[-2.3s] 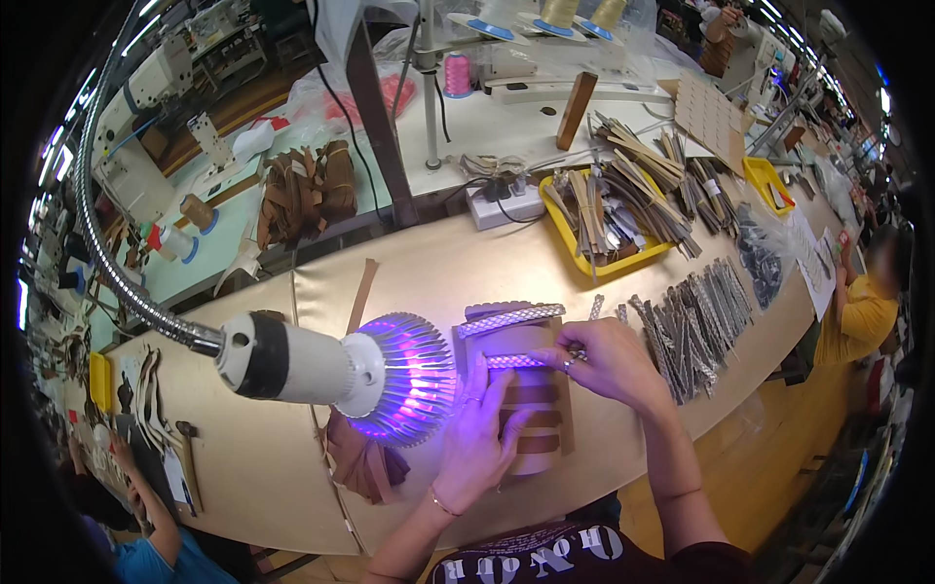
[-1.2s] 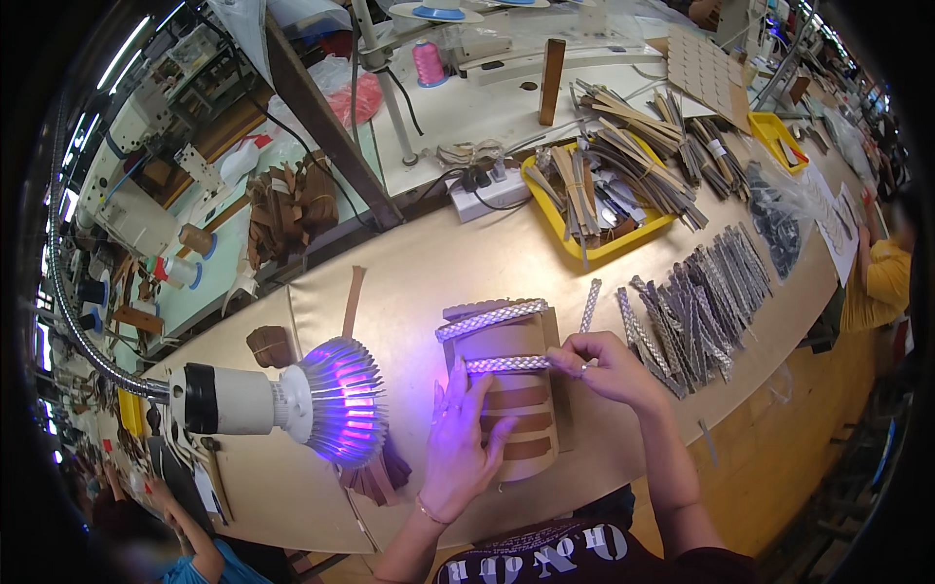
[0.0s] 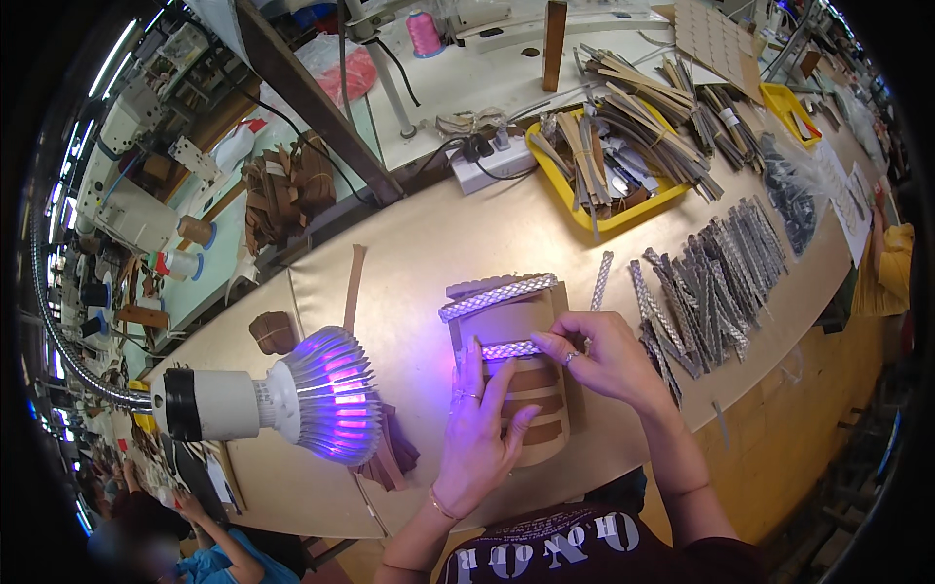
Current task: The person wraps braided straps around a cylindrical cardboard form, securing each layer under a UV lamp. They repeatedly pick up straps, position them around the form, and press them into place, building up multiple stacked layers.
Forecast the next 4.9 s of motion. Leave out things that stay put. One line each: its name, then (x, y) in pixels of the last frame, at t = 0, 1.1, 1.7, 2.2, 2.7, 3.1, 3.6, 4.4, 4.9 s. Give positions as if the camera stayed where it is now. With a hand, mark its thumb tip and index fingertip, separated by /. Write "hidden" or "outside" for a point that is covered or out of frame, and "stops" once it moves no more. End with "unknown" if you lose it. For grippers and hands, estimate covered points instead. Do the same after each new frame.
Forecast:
silver braided strap: (511, 349) (514, 352) (498, 290) (508, 296) (491, 296) stops
silver braided strap: (600, 283) (600, 283) (600, 283) (600, 283) (600, 283) (598, 297) (614, 350) (482, 437) (548, 461)
left hand: (537, 411)/(507, 358) (531, 405)/(510, 356) (514, 342)/(474, 284) (524, 350)/(477, 290) (461, 414)/(442, 374) (484, 434)/(459, 400) (522, 438)/(506, 388) (446, 410)/(433, 365) (528, 517)/(531, 506)
right hand: (537, 342)/(555, 347) (543, 330)/(546, 347) (539, 270)/(551, 285) (548, 278)/(548, 284) (610, 333)/(620, 325) (586, 341)/(594, 318) (682, 342)/(664, 334) (580, 407)/(571, 393) (595, 445)/(600, 445)

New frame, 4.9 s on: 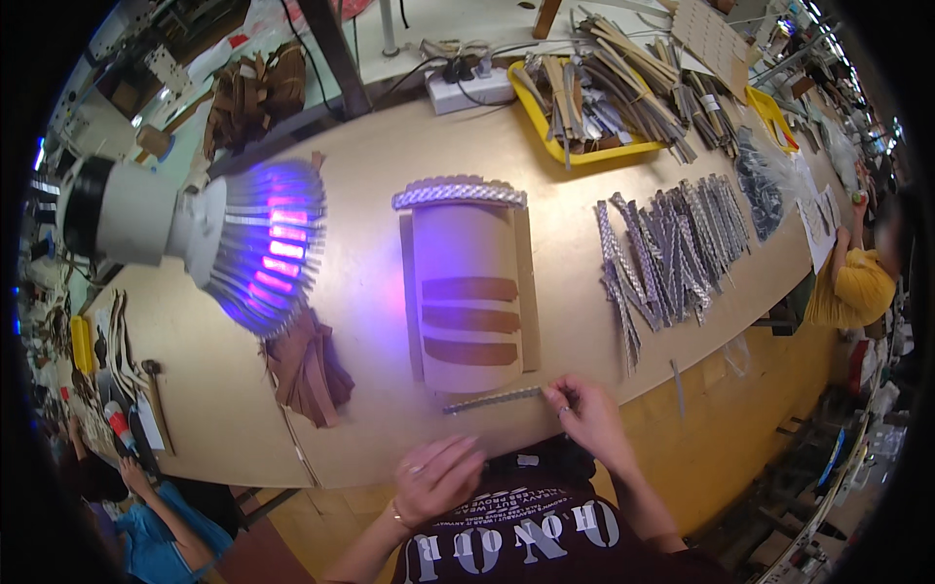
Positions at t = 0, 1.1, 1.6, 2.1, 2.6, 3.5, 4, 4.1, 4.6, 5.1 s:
left hand: (473, 467)/(478, 452) (550, 443)/(531, 398) (547, 442)/(533, 398) (550, 440)/(533, 399) (547, 440)/(529, 398) (546, 441)/(523, 396) (539, 437)/(522, 394) (550, 442)/(525, 396) (548, 445)/(486, 395) (544, 440)/(491, 395)
right hand: (547, 392)/(550, 394) (549, 385)/(553, 382) (548, 400)/(549, 391) (541, 394)/(550, 388) (539, 393)/(546, 392) (539, 396)/(548, 393) (506, 434)/(517, 428) (533, 416)/(544, 414) (549, 391)/(557, 391) (546, 388)/(555, 389)

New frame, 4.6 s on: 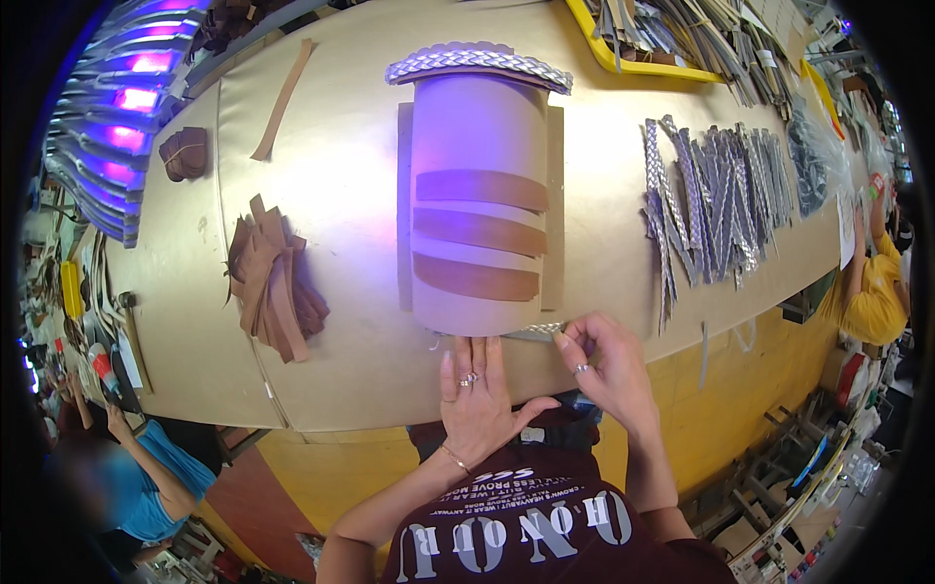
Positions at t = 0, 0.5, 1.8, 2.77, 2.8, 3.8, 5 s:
silver braided strap: (507, 333) (515, 332) (507, 330) (503, 323) (497, 322) (508, 313) (459, 236)
left hand: (553, 400)/(487, 334) (549, 393)/(493, 333) (557, 387)/(533, 329) (505, 384)/(477, 330) (495, 382)/(464, 328) (337, 335)/(331, 321) (384, 224)/(379, 185)
right hand: (564, 338)/(573, 339) (560, 333)/(571, 335) (560, 327)/(572, 331) (578, 358)/(561, 325) (577, 355)/(561, 323) (543, 328)/(549, 314) (545, 279)/(534, 252)

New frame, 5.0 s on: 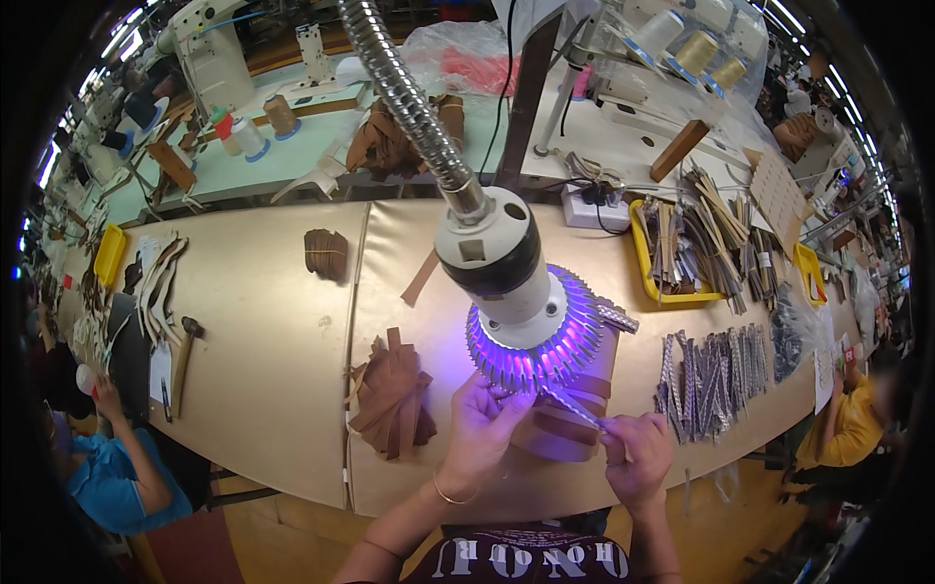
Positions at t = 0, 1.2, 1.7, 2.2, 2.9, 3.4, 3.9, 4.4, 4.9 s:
silver braided strap: (567, 404) (572, 376) (571, 379) (572, 378) (577, 378) (575, 377) (576, 379) (574, 382) (572, 385)
left hand: (526, 389)/(523, 364) (552, 409)/(549, 386) (557, 413)/(554, 388) (558, 412)/(556, 388) (556, 411)/(553, 386) (539, 398)/(547, 377) (543, 409)/(556, 372) (531, 415)/(540, 394) (519, 411)/(534, 382)
right hand: (604, 432)/(607, 417) (594, 390)/(600, 372) (598, 378)/(610, 389) (592, 373)/(610, 388) (605, 374)/(624, 390) (597, 376)/(617, 389) (604, 380)/(613, 380) (609, 385)/(627, 391) (595, 389)/(608, 398)

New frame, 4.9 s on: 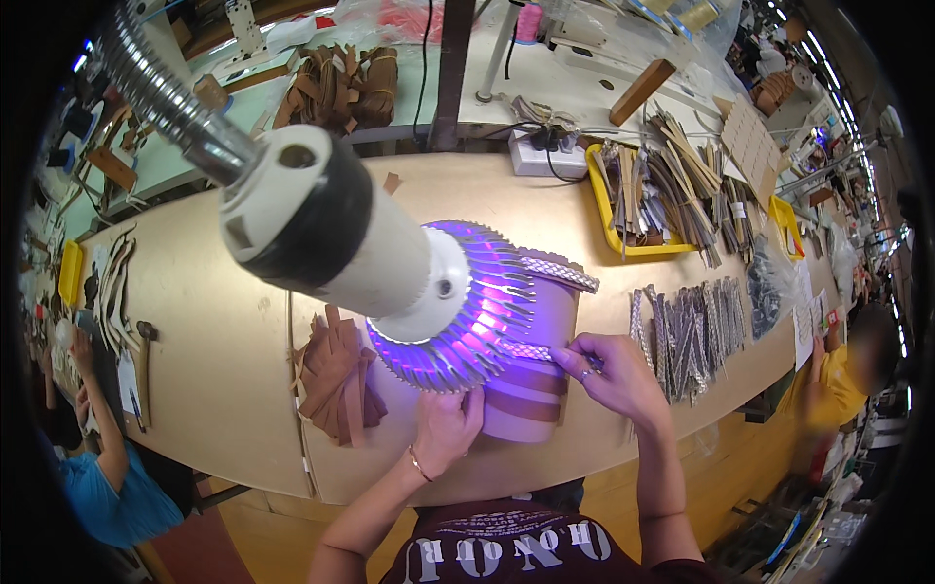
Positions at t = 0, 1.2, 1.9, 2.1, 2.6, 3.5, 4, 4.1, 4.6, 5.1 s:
silver braided strap: (529, 352) (531, 358) (521, 361) (517, 363) (518, 362) (519, 362) (515, 361) (523, 357) (547, 302) (543, 296)
left hand: (474, 382)/(487, 350) (519, 416)/(526, 357) (516, 419)/(518, 365) (523, 437)/(530, 377) (531, 433)/(531, 374) (535, 433)/(533, 375) (542, 434)/(535, 374) (544, 430)/(538, 371) (507, 408)/(496, 355) (467, 369)/(464, 356)
right hand: (554, 355)/(571, 364) (556, 363)/(551, 372) (545, 361)/(538, 376) (544, 360)/(539, 380) (545, 356)/(537, 370) (547, 362)/(542, 373) (538, 360)/(542, 366) (549, 354)/(550, 358) (582, 298)/(580, 304) (540, 390)/(554, 376)

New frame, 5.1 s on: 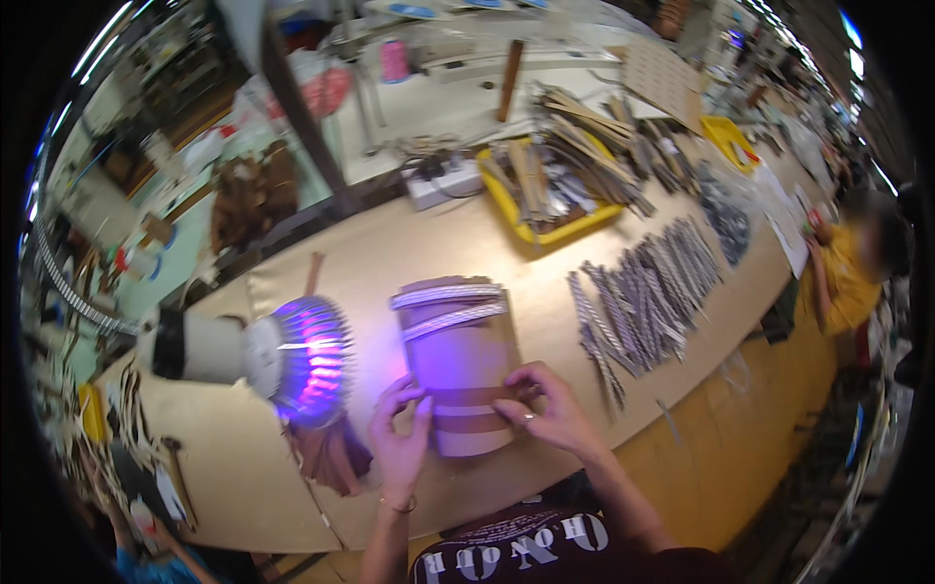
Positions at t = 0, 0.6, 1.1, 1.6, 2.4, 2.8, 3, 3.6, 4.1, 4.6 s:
silver braided strap: hidden hidden hidden hidden (595, 319) (584, 368) (592, 373) (606, 375) (574, 373) (545, 378)
silver braided strap: hidden hidden hidden hidden (608, 306) (607, 319) (608, 322) (620, 348) (641, 311) (627, 323)
left hand: (426, 402)/(420, 391) (407, 397)/(398, 379) (387, 412)/(378, 391) (394, 414)/(389, 394) (415, 431)/(416, 419) (606, 400)/(574, 345) (605, 392)/(585, 352) (572, 379)/(583, 358) (559, 374)/(568, 366) (541, 370)/(546, 355)
right hand: (497, 402)/(509, 384) (547, 365)/(553, 353) (608, 353)/(610, 344) (597, 349)/(602, 341) (611, 330)/(612, 323) (596, 352)/(596, 340) (605, 357)/(604, 347) (623, 339)/(620, 325) (641, 325)/(636, 313) (624, 337)/(628, 336)

